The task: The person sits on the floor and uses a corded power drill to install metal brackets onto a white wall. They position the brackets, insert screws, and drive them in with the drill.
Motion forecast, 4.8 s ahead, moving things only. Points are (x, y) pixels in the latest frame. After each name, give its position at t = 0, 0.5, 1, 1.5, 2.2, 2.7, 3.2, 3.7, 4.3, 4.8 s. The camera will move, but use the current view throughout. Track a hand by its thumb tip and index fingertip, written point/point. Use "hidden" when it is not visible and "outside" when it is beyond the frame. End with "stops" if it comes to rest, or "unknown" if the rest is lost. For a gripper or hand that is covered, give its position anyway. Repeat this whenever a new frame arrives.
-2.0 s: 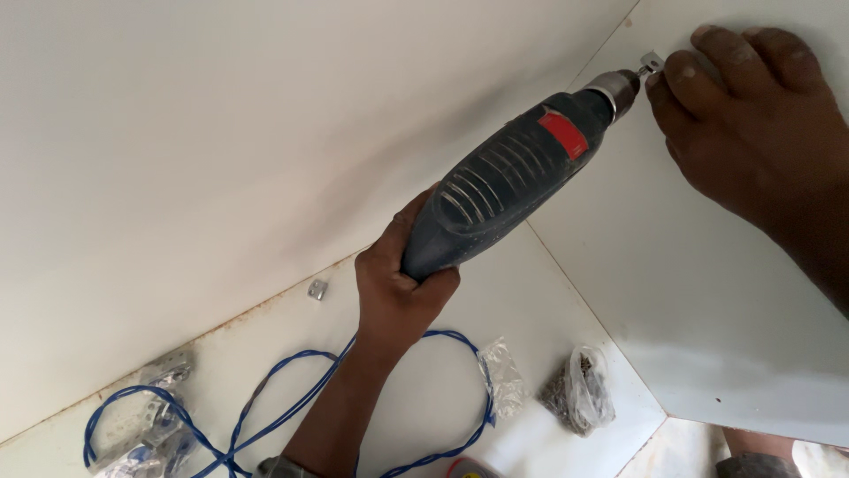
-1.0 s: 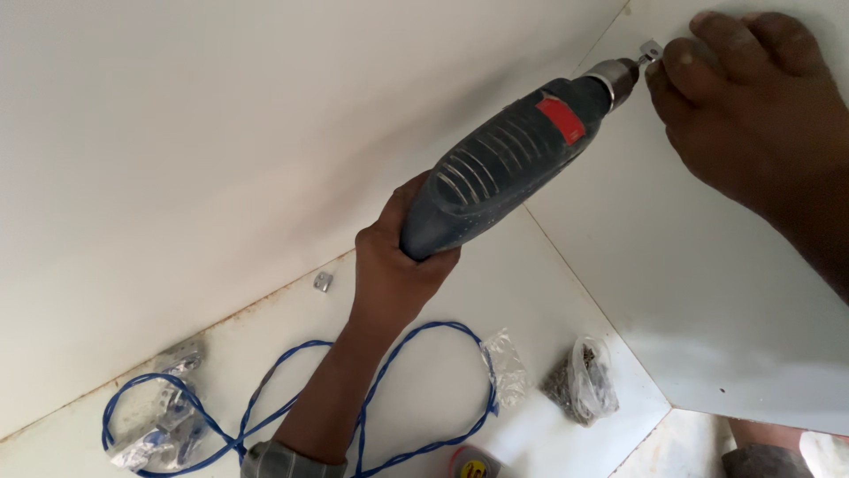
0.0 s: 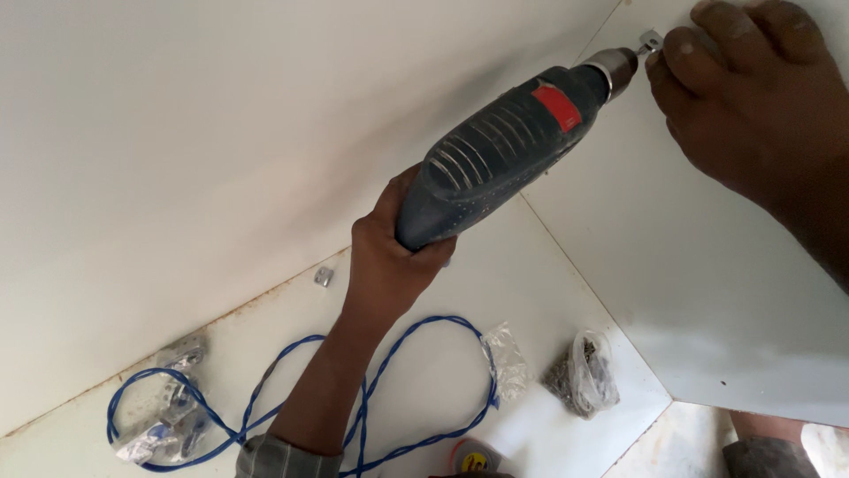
right hand: (665, 74)/(666, 47) (669, 73)/(667, 48) (670, 75)/(670, 48) (677, 75)/(670, 48) (677, 69)/(673, 47) (663, 84)/(668, 36) (663, 73)/(653, 53) (658, 73)/(647, 45) (659, 77)/(655, 52) (663, 75)/(661, 49)

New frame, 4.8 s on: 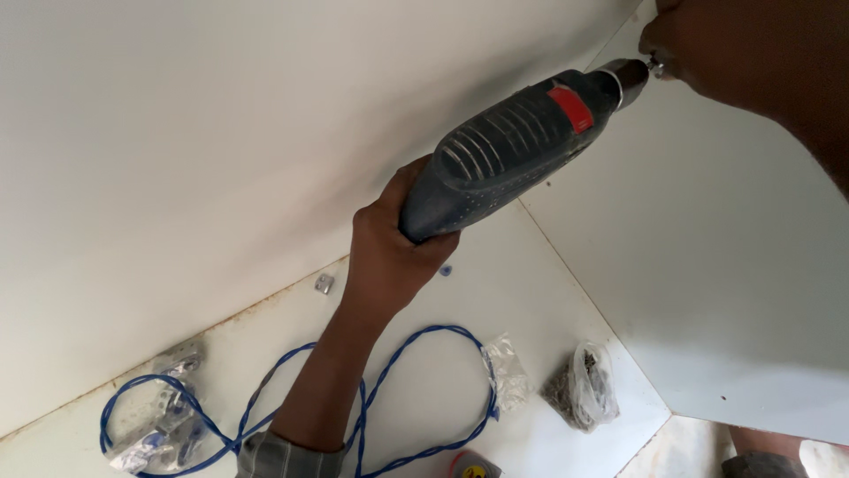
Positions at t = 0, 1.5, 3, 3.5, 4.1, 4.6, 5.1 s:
dark power drill with red switch: (515, 145) (506, 155) (547, 408) (518, 387) (480, 396) (459, 379) (461, 372)
blue twisted power cord: (240, 436) (240, 436) (240, 475) outside outside outside outside
small metal bracket: (657, 65) (648, 83) (629, 86) hidden hidden hidden hidden
left hand: (451, 226)/(437, 160) (462, 227)/(439, 172) (475, 450)/(486, 394) (455, 434)/(481, 387) (359, 322)/(352, 292) (458, 336)/(448, 308) (461, 350)/(443, 319)
right hand: (666, 89)/(664, 64) (679, 83)/(683, 71) (640, 309)/(603, 313) (557, 321)/(548, 313) (494, 328)/(488, 328) (568, 343)/(567, 332) (579, 332)/(580, 324)

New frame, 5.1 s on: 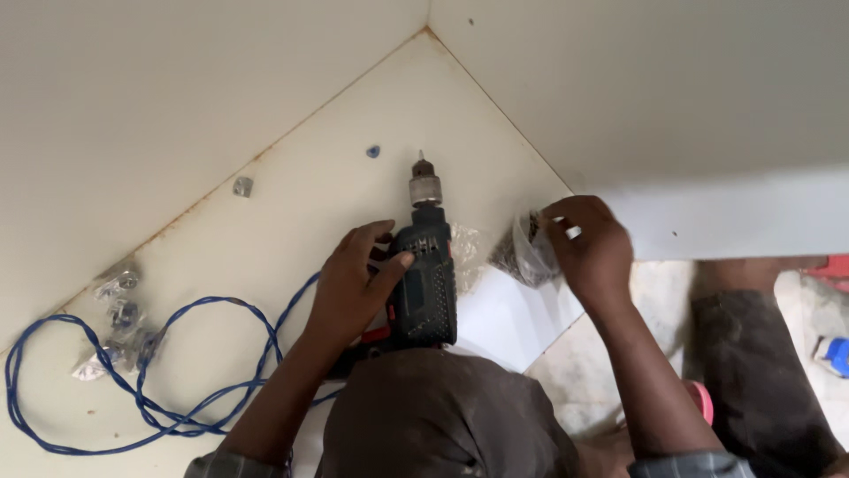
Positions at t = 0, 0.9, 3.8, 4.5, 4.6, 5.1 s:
dark power drill with red switch: (423, 276) (446, 297) (463, 261) stops
small screw: hidden (454, 155) (453, 178) hidden hidden hidden
left hand: (408, 254)/(390, 221) (462, 206)/(438, 194) unknown
right hand: (548, 221)/(549, 212) (458, 140)/(454, 140) (465, 191)/(461, 183) outside outside outside

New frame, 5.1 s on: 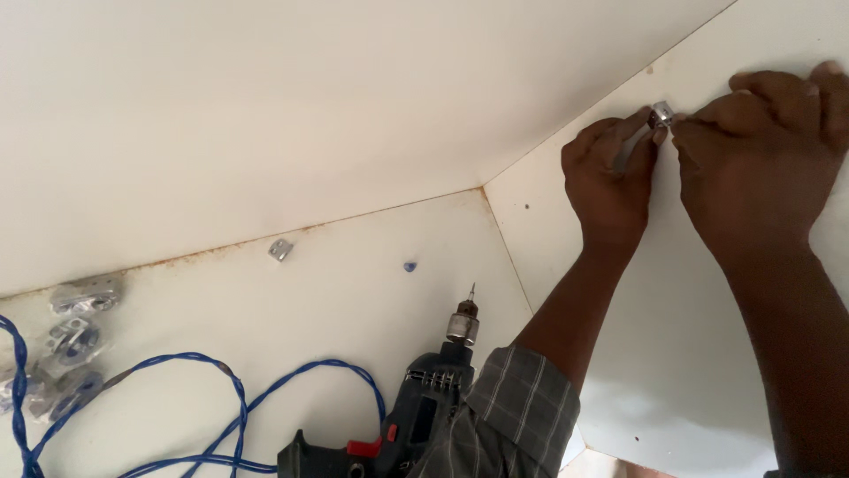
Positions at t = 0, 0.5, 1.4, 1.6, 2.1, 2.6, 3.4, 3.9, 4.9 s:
dark power drill with red switch: (424, 404) (424, 404) (424, 404) (424, 404) (424, 404) (424, 404) (424, 404) (413, 409) (452, 235)
blue twisted power cord: (244, 414) (244, 414) (244, 414) (244, 414) (244, 414) (244, 414) (244, 414) (244, 414) (198, 376)
small metal bracket: (661, 114) (663, 119) (659, 107) (665, 108) (657, 107) (669, 110) (704, 136) stops
left hand: (657, 132)/(646, 116) (661, 133)/(651, 115) (656, 125)/(651, 106) (656, 130)/(650, 109) (651, 127)/(645, 107) (659, 132)/(651, 111) (482, 237)/(488, 218) outside/(385, 404) (402, 295)/(426, 242)
right hand: (703, 146)/(699, 144) (692, 116)/(679, 102) (664, 119)/(673, 87) (668, 128)/(678, 88) (662, 119)/(670, 90) (672, 124)/(679, 81) (547, 398)/(549, 370) (471, 374)/(457, 369) (587, 227)/(540, 202)

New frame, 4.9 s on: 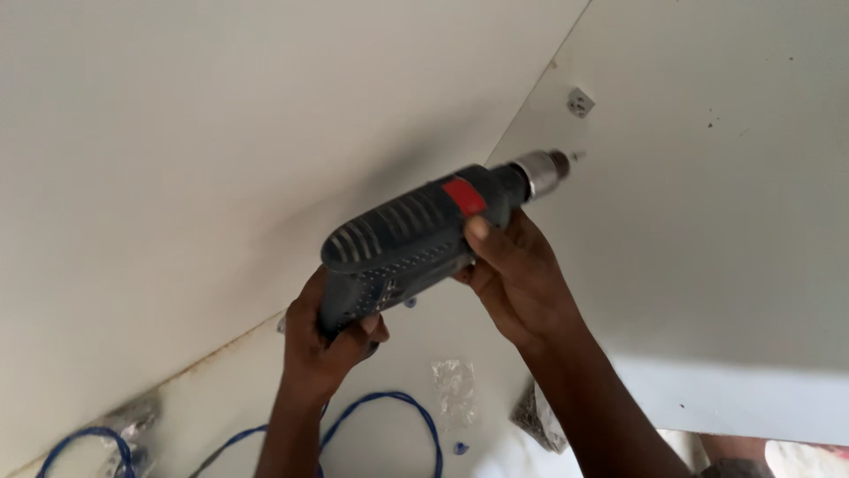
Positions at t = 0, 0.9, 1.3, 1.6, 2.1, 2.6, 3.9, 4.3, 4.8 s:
dark power drill with red switch: (427, 232) (442, 235) (454, 233) (454, 232) (457, 228) (457, 219) (450, 215) stops
blue twisted power cord: (225, 447) (243, 424) stops
left hand: (366, 326)/(373, 269) (400, 310)/(377, 252) (408, 312)/(384, 252) (408, 312)/(384, 249) (407, 308)/(385, 248) (408, 299)/(386, 237) stops
right hand: (485, 217)/(455, 197) (483, 183)/(459, 177) (491, 179)/(463, 176) (491, 177)/(467, 175) (494, 174)/(467, 176) (503, 166)/(471, 173) stops

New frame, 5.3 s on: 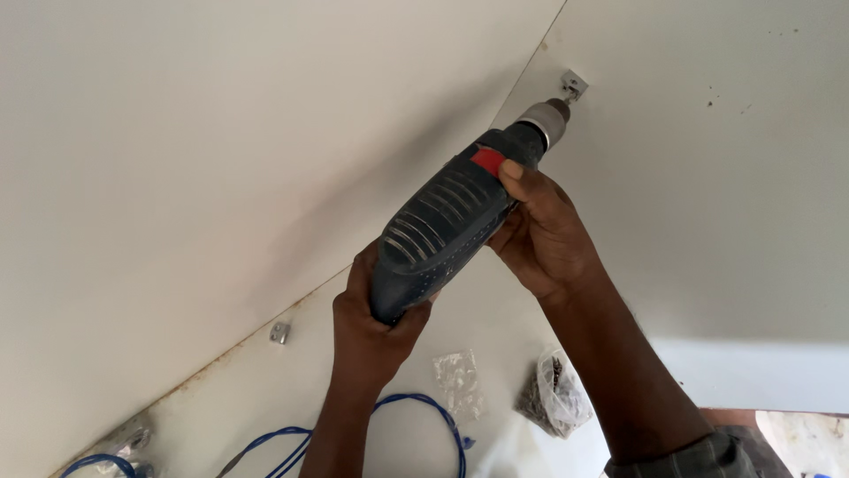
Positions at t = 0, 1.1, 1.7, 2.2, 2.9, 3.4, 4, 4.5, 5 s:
dark power drill with red switch: (452, 208) (412, 218) (407, 220) (419, 224) (423, 224) (426, 225) (451, 225) (438, 214) (436, 209)
small screw: (570, 96) (570, 96) (581, 112) (573, 121) (575, 124) (574, 125) (586, 123) (589, 108) (591, 107)
left hand: (425, 296)/(396, 238) (389, 298)/(368, 268) (383, 300)/(366, 270) (389, 301)/(373, 272) (391, 302)/(374, 276) (392, 304)/(376, 278) (411, 302)/(388, 249) (393, 289)/(370, 233) (386, 286)/(365, 221)
right hand: (511, 162)/(483, 169) (601, 124)/(575, 118) (581, 113)/(566, 117) (579, 122)/(565, 125) (581, 124)/(566, 122) (579, 124)/(565, 122) (586, 133)/(567, 125) (587, 116)/(567, 110) (587, 118)/(565, 108)

